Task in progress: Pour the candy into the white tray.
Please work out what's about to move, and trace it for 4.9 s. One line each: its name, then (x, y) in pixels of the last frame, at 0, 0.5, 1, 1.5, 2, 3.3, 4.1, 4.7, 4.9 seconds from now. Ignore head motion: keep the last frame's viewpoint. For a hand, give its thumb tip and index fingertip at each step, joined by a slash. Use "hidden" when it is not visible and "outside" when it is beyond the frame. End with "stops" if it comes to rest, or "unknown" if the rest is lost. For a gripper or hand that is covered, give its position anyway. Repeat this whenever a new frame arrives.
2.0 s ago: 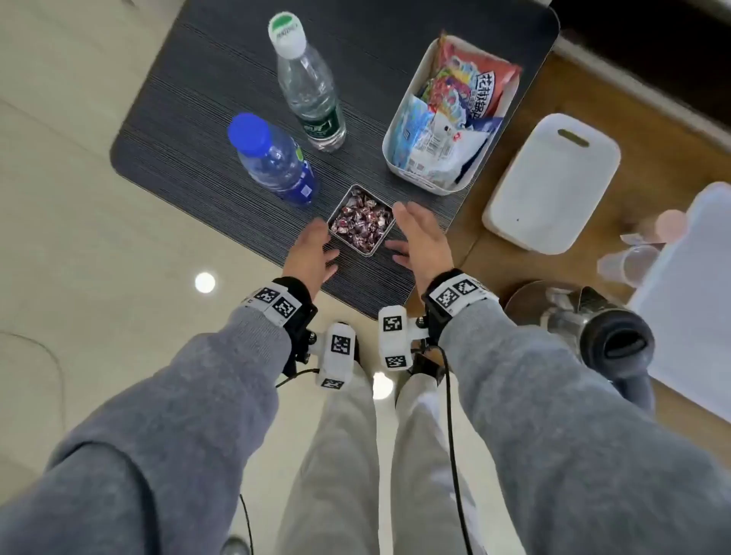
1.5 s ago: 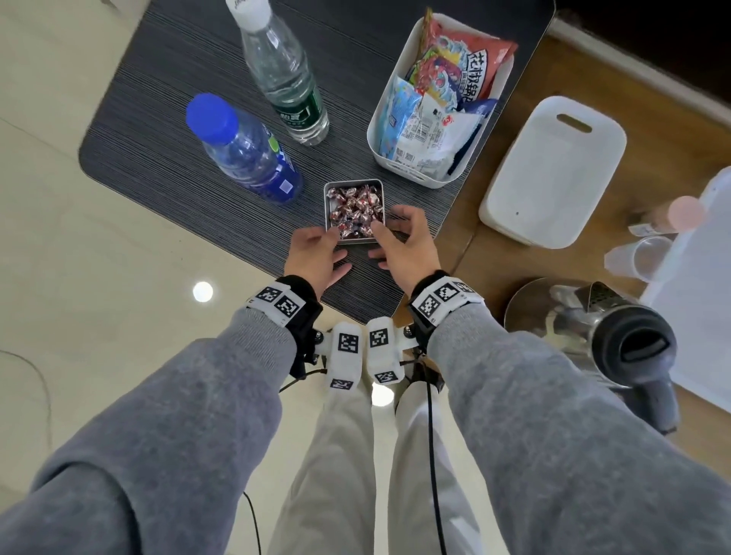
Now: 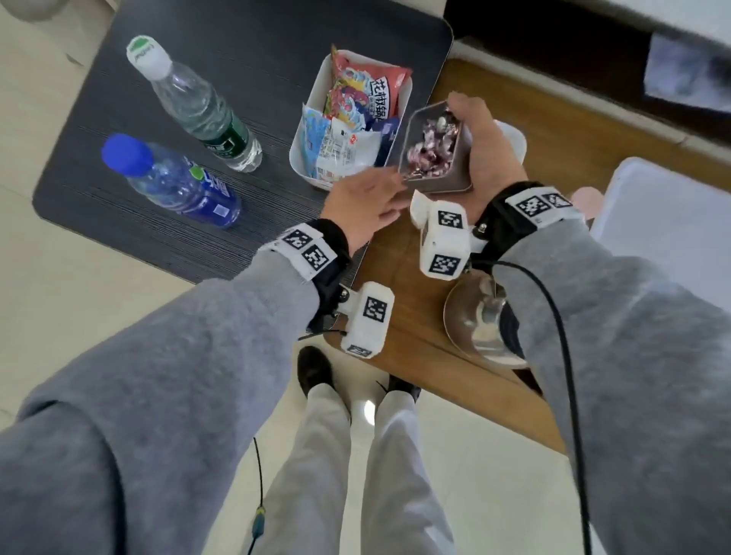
small square metal tin: (435, 149) (464, 196) (474, 199) (480, 194) (449, 223) (673, 353) outside outside outside
foil-wrapped candies: (433, 149) (449, 203) (431, 218) (418, 233) (399, 265) (551, 367) stops
white plastic basket tray: (512, 143) (512, 143) (415, 220) (408, 226) (389, 269) outside stops
left hand: (393, 184)/(400, 179) (417, 229)/(426, 218) (400, 255)/(413, 247) (396, 264)/(395, 252) (393, 280)/(386, 282) (572, 339)/(577, 350) outside outside outside
right hand: (440, 104)/(420, 129) (441, 157)/(449, 176) (440, 167)/(456, 178) (453, 162)/(469, 162) (414, 197)/(433, 213) (686, 309)/(654, 311) outside outside outside

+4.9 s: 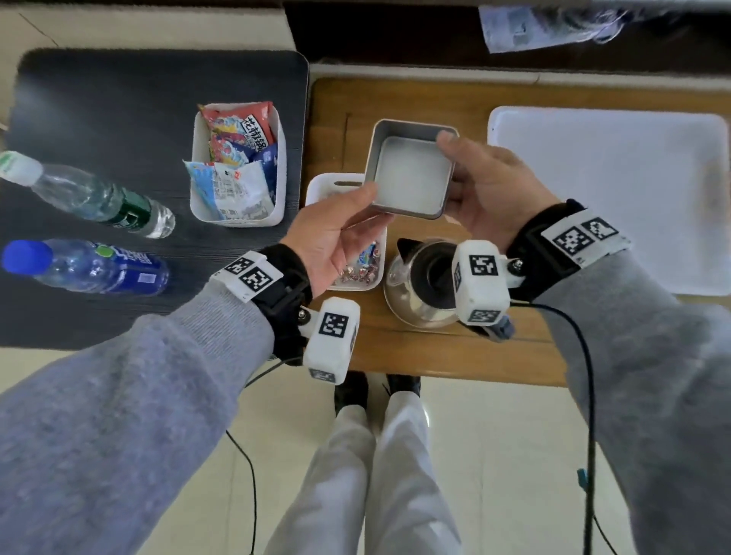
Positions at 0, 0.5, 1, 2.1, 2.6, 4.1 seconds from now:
small square metal tin: (411, 168) (449, 74) (431, 102) (282, 286) (191, 467) outside
left hand: (373, 193)/(378, 197) (422, 62)/(419, 87) (411, 102)/(411, 113) (254, 321)/(262, 317) (171, 543)/(160, 510) outside
right hand: (437, 141)/(426, 152) (484, 41)/(461, 57) (457, 69)/(440, 87) (291, 261)/(285, 270) (209, 444)/(198, 429) outside

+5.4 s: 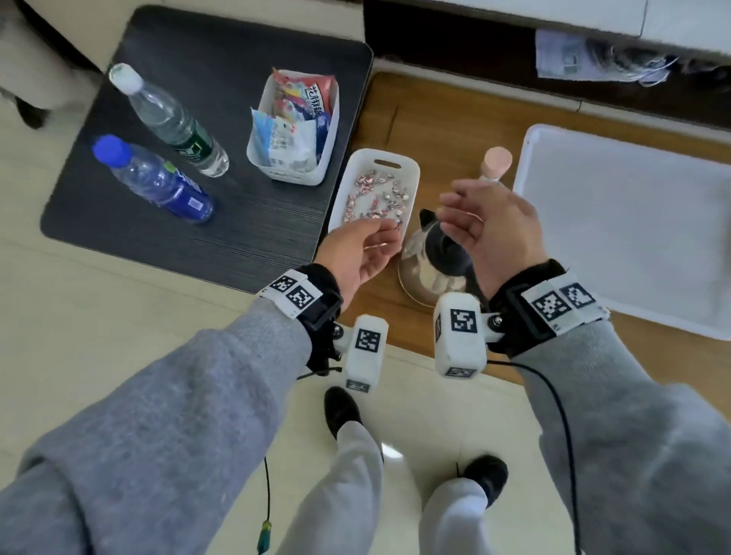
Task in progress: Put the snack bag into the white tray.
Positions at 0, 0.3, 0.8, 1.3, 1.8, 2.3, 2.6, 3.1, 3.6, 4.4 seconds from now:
light blue and white snack bag: (284, 142) (284, 142) (284, 142) (413, 199) (376, 146) (352, 141) (345, 168) (407, 205) (504, 234) (504, 234)
dark blue snack bag: (302, 114) (302, 114) (302, 114) (302, 114) (302, 114) (302, 114) (302, 114) (302, 114) (302, 114) (430, 218)
left hand: (384, 222)/(396, 227) (382, 199)/(394, 197) (395, 187)/(404, 185) (393, 190)/(407, 176) (362, 142)/(356, 134) (345, 142)/(345, 131) (336, 169)/(335, 148) (375, 197)/(369, 161) (394, 197)/(404, 165) (424, 223)/(410, 196)
right hand: (468, 191)/(453, 190) (468, 195)/(453, 192) (464, 223)/(461, 220) (424, 216)/(429, 206) (412, 129)/(407, 130) (390, 137)/(391, 136) (383, 170)/(389, 163) (438, 200)/(438, 187) (474, 202)/(469, 181) (440, 228)/(452, 195)

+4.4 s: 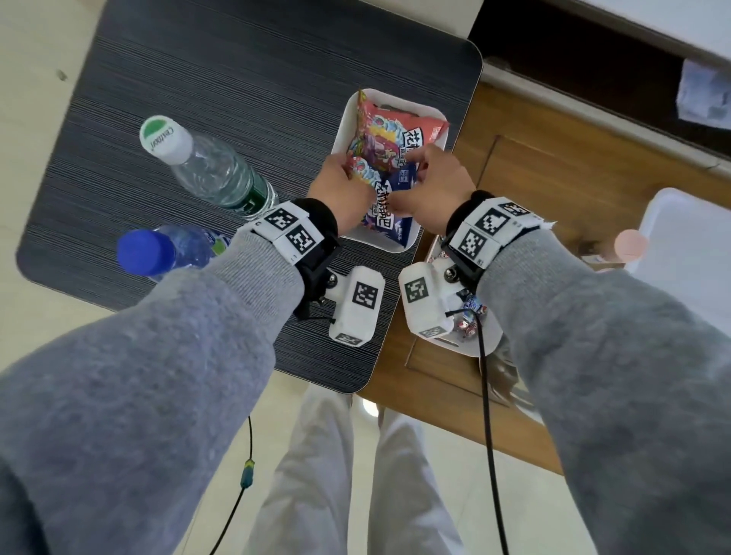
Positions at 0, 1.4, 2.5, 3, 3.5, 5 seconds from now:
dark blue snack bag: (383, 192) (300, 161) (431, 274) stops
red snack bag: (401, 130) (401, 130) (401, 130) (348, 129) (364, 140) (412, 319)
left hand: (373, 198)/(362, 173) (283, 137)/(278, 139) (310, 124)/(300, 106) (339, 135)/(333, 128) (351, 130)/(344, 131) (392, 301)/(399, 275)
right hand: (390, 201)/(404, 165) (341, 142)/(330, 141) (390, 112)/(383, 115) (373, 134)/(370, 127) (373, 140)/(387, 123) (437, 305)/(431, 301)

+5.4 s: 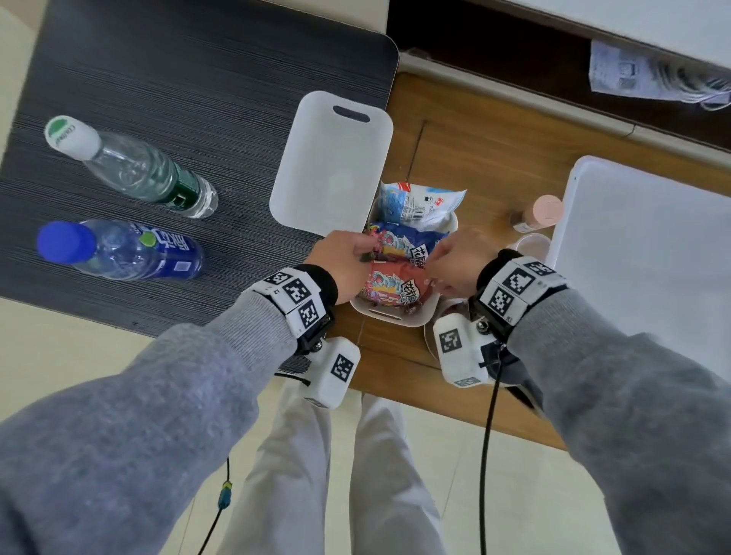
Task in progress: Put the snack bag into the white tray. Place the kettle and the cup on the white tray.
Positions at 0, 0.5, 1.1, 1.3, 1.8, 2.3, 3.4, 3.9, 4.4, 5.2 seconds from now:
red snack bag: (395, 284) (406, 247) stops
white plastic basket: (331, 164) (328, 178) (321, 153) (321, 109) stops
steel kettle with black lid: (480, 341) (480, 341) (480, 341) (480, 341) (480, 341) (480, 341) (521, 203) (511, 199) (473, 205) (473, 161)
left hand: (369, 267)/(379, 246) (332, 218)/(341, 210) (337, 186)/(338, 180) (376, 169)/(387, 175) (473, 136)/(466, 152) (505, 112)/(497, 121) (541, 117)/(558, 125) (499, 118)/(506, 136) (445, 139)/(452, 155) (501, 79)/(491, 80)
right hand: (428, 273)/(427, 276) (359, 214)/(359, 221) (366, 184)/(372, 181) (416, 147)/(413, 147) (558, 109)/(562, 110) (587, 164)/(583, 184) (618, 182)/(597, 216) (593, 174)/(587, 208) (533, 188)/(523, 225) (511, 165)/(473, 213)

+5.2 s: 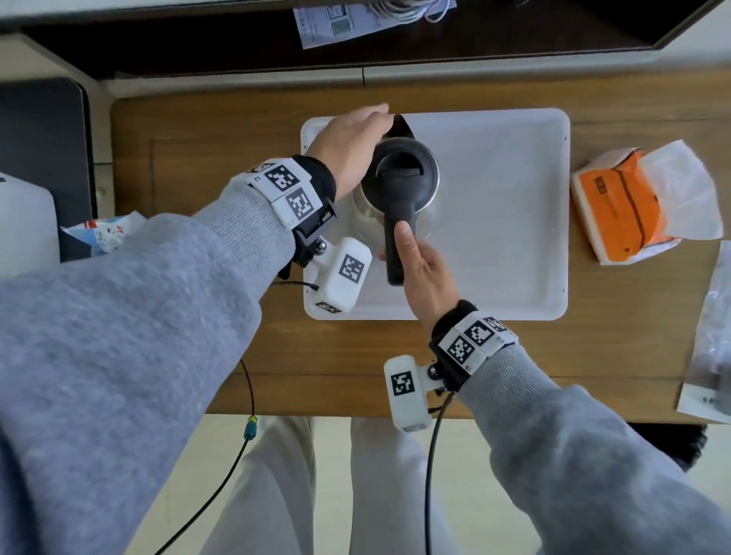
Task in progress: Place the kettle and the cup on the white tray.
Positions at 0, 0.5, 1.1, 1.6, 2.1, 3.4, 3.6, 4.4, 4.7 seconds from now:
steel kettle with black lid: (397, 185) (709, 209) stops
clear plastic cup: (550, 217) (550, 217) (550, 217) (550, 217) (430, 273) (433, 174) (433, 174) (433, 174) hidden
left hand: (389, 114)/(391, 108) (538, 227)/(513, 237) (529, 232)/(509, 240) (558, 193)/(538, 208) (401, 253)/(414, 269) (405, 165)/(407, 179) (456, 205)/(465, 212) (562, 142)/(542, 164) (627, 72)/(590, 101)
right hand: (399, 218)/(385, 253) (629, 270)/(572, 277) (604, 278)/(567, 285) (618, 205)/(571, 220) (475, 252)/(446, 266) (481, 147)/(462, 168) (590, 169)/(564, 178) (620, 186)/(602, 195) (676, 121)/(642, 125)

